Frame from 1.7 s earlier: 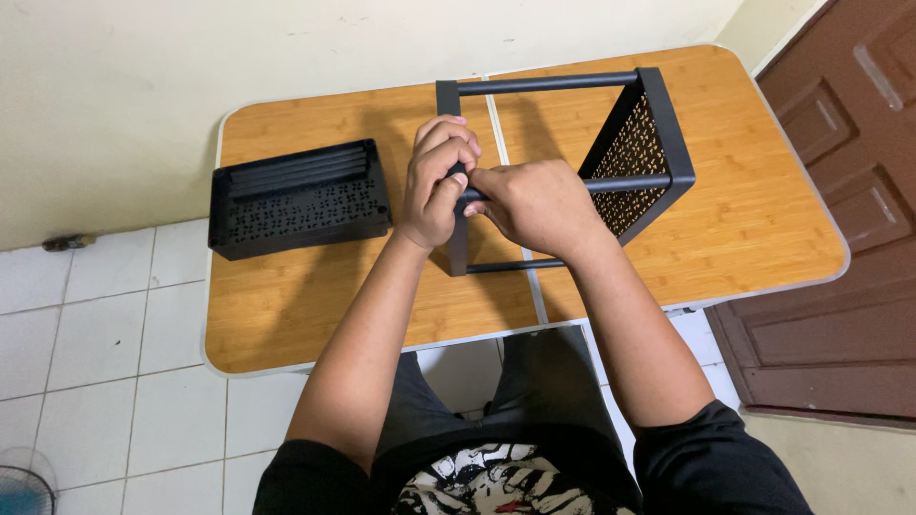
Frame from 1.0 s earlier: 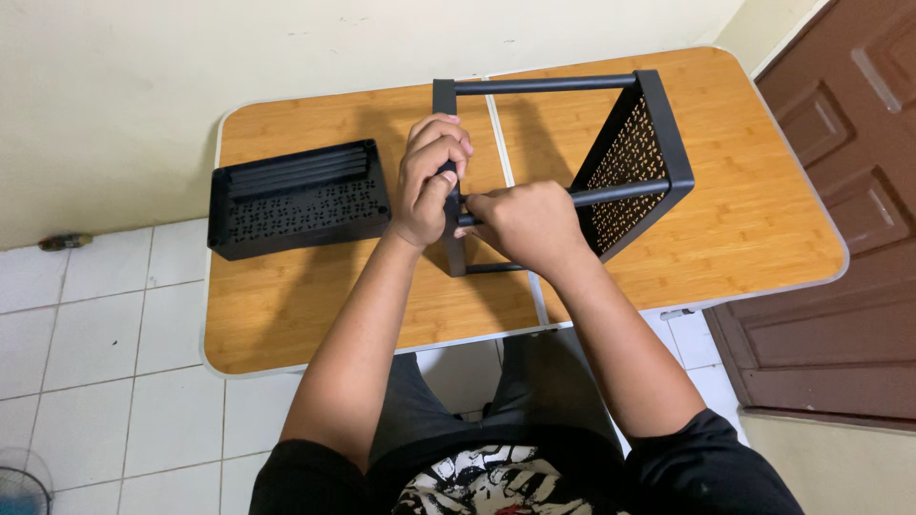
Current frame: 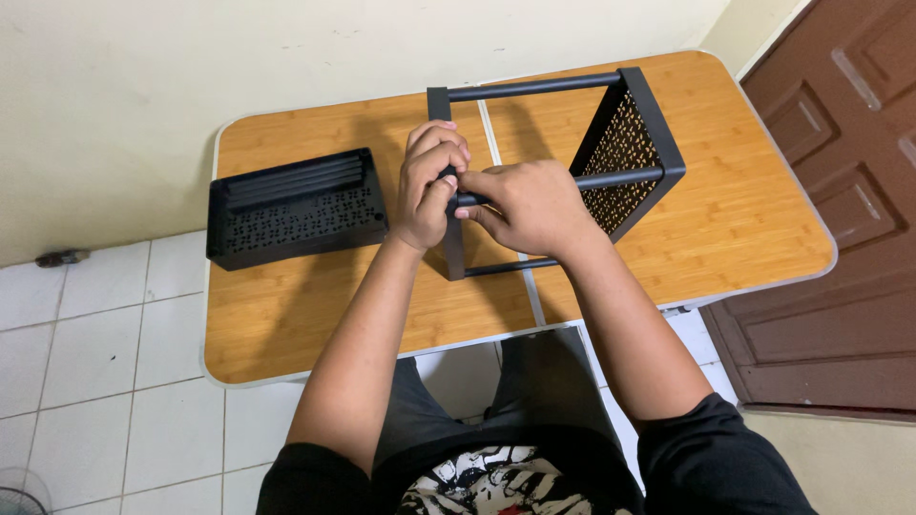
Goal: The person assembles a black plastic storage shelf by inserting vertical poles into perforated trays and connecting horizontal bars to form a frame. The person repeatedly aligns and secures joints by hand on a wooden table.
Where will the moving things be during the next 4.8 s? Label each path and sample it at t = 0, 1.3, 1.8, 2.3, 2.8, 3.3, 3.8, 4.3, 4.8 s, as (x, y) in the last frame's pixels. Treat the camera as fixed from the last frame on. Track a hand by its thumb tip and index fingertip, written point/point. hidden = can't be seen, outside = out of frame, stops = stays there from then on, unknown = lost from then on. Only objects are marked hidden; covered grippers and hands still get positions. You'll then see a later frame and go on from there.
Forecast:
black plastic shelf frame: (542, 173) (541, 174) (537, 177) (540, 173) (539, 179) (533, 187) (523, 181) (520, 179) (513, 185)
left hand: (453, 183)/(455, 175) (453, 170)/(468, 167) (454, 201)/(447, 158) (458, 234)/(456, 241) (453, 272)/(451, 272) (450, 280)/(446, 278) (444, 276)/(440, 265) (444, 274)/(436, 258) (433, 258)/(428, 236)
right hand: (459, 214)/(469, 190) (497, 195)/(517, 185) (620, 173)/(679, 128) (594, 232)/(620, 210) (584, 254)/(606, 233) (590, 263)/(602, 251) (591, 258)/(604, 246) (594, 252)/(609, 239) (593, 245)/(614, 224)

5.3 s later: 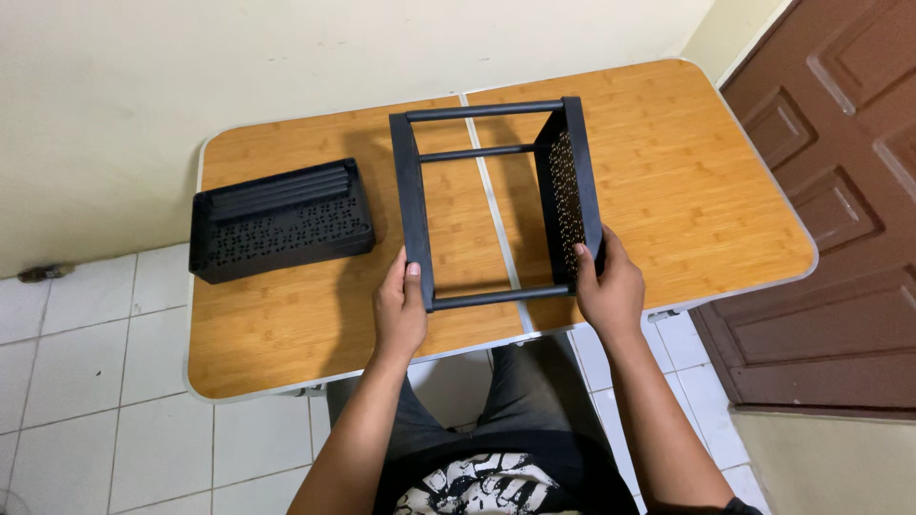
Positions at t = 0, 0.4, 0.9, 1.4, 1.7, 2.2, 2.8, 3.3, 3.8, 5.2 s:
left hand: (414, 264)/(413, 240) (417, 245)/(408, 211) (427, 241)/(431, 227) (443, 274)/(411, 236) (440, 282)/(425, 263) (446, 282)/(435, 258) (448, 287)/(438, 274) (426, 275)/(430, 266) (438, 258)/(444, 252) (439, 259)/(447, 271)
right hand: (580, 246)/(600, 225) (577, 225)/(597, 201) (573, 221)/(574, 202) (558, 235)/(558, 229) (528, 264)/(542, 248) (468, 278)/(472, 256) (457, 285)/(461, 268) (451, 287)/(460, 270) stops

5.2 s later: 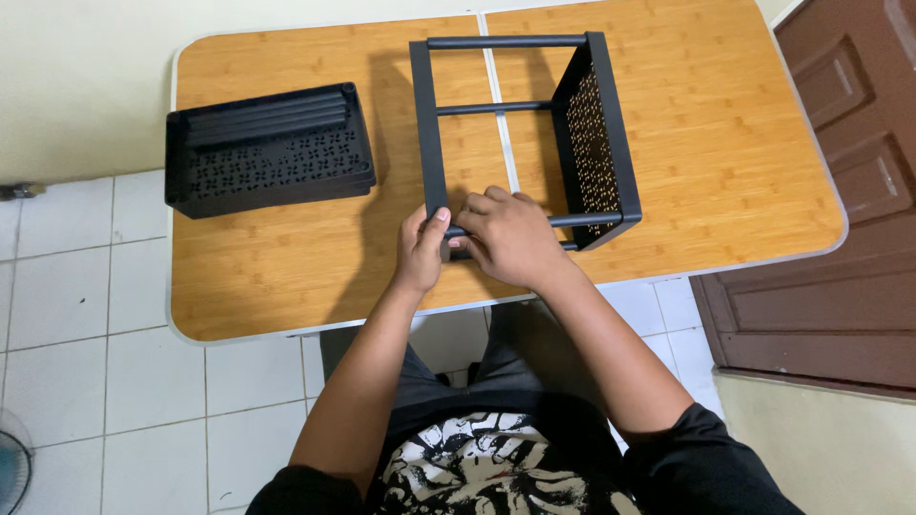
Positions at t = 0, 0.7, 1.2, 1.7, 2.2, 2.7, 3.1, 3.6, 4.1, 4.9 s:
left hand: (444, 209)/(451, 224) (440, 214)/(450, 226) (441, 213)/(452, 227) (440, 208)/(450, 226) (433, 208)/(445, 225) (438, 209)/(450, 221) (440, 212)/(439, 230) (444, 224)/(442, 203) (450, 248)/(442, 241) (423, 223)/(393, 211)
right hand: (454, 246)/(467, 228) (457, 239)/(465, 229) (461, 239)/(470, 232) (460, 237)/(469, 229) (454, 240)/(469, 229) (453, 242)/(458, 223) (471, 238)/(487, 213) (567, 204)/(591, 169) (573, 228)/(605, 208) (596, 217)/(615, 195)

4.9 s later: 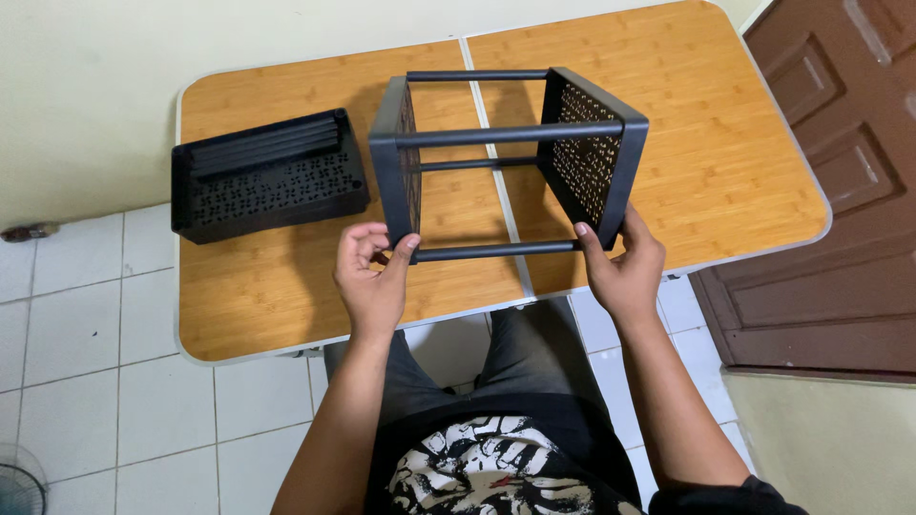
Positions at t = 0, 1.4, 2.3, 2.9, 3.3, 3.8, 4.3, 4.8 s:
black plastic shelf frame: (499, 162) (525, 178) (535, 174) stops
left hand: (415, 238)/(386, 228) (435, 219)/(423, 197) (426, 215)/(441, 185) (439, 215)/(433, 189) stops
right hand: (582, 224)/(600, 202) (456, 243)/(457, 207) (446, 231)/(458, 205) (444, 229)/(452, 205) stops

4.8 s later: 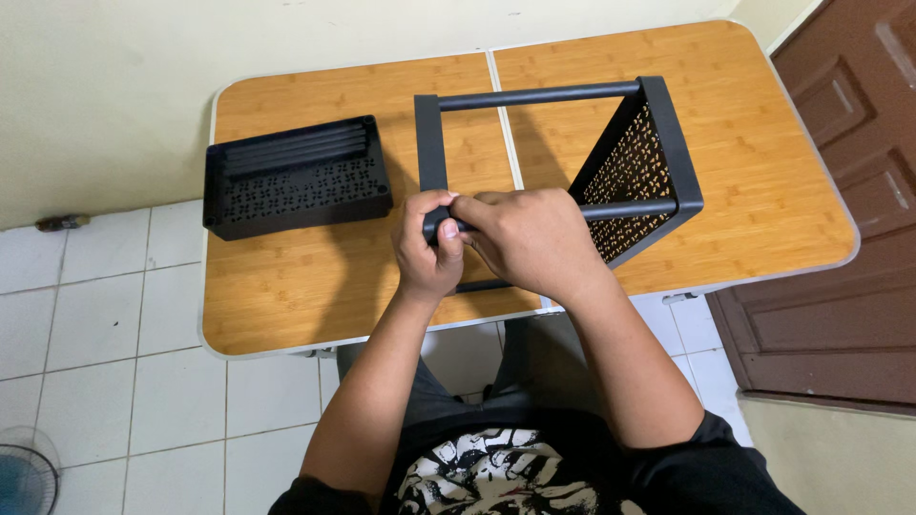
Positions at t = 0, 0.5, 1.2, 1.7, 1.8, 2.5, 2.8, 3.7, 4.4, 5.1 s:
black plastic shelf frame: (545, 186) (549, 187) (546, 185) (545, 186) (543, 186) (538, 186) (534, 184) (509, 191) (514, 211) (507, 214)
left hand: (456, 222)/(447, 198) (451, 222)/(444, 198) (451, 219)/(442, 197) (452, 226)/(439, 194) (451, 230)/(435, 193) (454, 265)/(442, 257) (447, 286)/(435, 289) (429, 263)/(424, 240) (435, 265)/(409, 230) (426, 272)/(445, 265)
right hand: (458, 233)/(460, 212) (460, 237)/(466, 211) (459, 243)/(467, 214) (488, 233)/(526, 202) (521, 222)/(561, 197) (583, 274)/(608, 252) (578, 282)/(592, 277) (602, 263)/(619, 244) (606, 262)/(632, 234) (445, 316)/(454, 286)

